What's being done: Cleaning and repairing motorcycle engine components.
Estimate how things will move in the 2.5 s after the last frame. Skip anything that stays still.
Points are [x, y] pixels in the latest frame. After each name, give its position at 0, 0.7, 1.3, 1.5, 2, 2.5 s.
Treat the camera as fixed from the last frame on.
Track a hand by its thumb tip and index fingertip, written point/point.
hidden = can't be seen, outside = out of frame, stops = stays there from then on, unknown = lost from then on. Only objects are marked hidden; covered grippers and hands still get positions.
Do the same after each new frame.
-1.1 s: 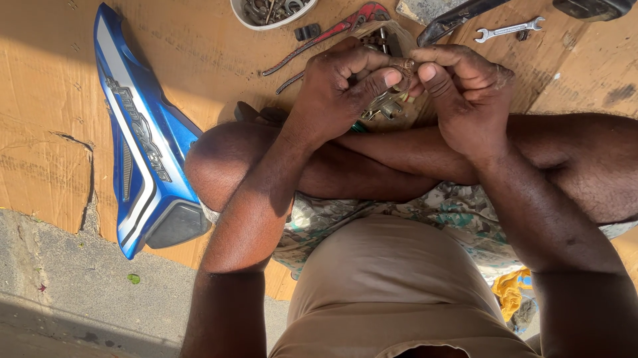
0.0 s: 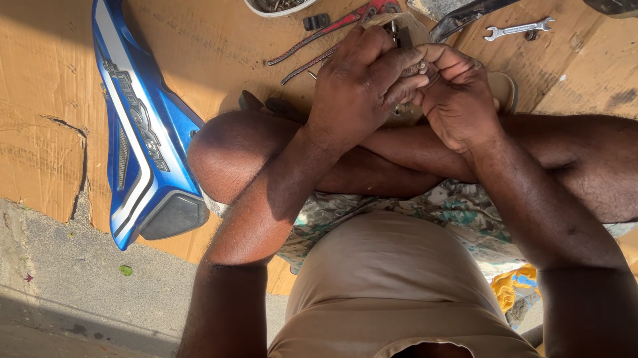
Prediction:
small rusty metal bracket: [420, 69] [418, 51] [434, 36] [432, 37] [447, 32] [404, 60]
small bolt with silver washer: hidden [368, 71] [378, 68] [378, 67] [353, 58] [316, 59]
left hand: [423, 85]/[418, 51] [401, 69]/[404, 32] [371, 63]/[389, 13] [372, 64]/[390, 14] [350, 42]/[370, 26] [301, 22]/[323, 31]
right hand: [416, 72]/[407, 57] [439, 54]/[424, 50] [457, 41]/[450, 37] [455, 41]/[448, 35] [472, 38]/[466, 34] [421, 63]/[418, 60]

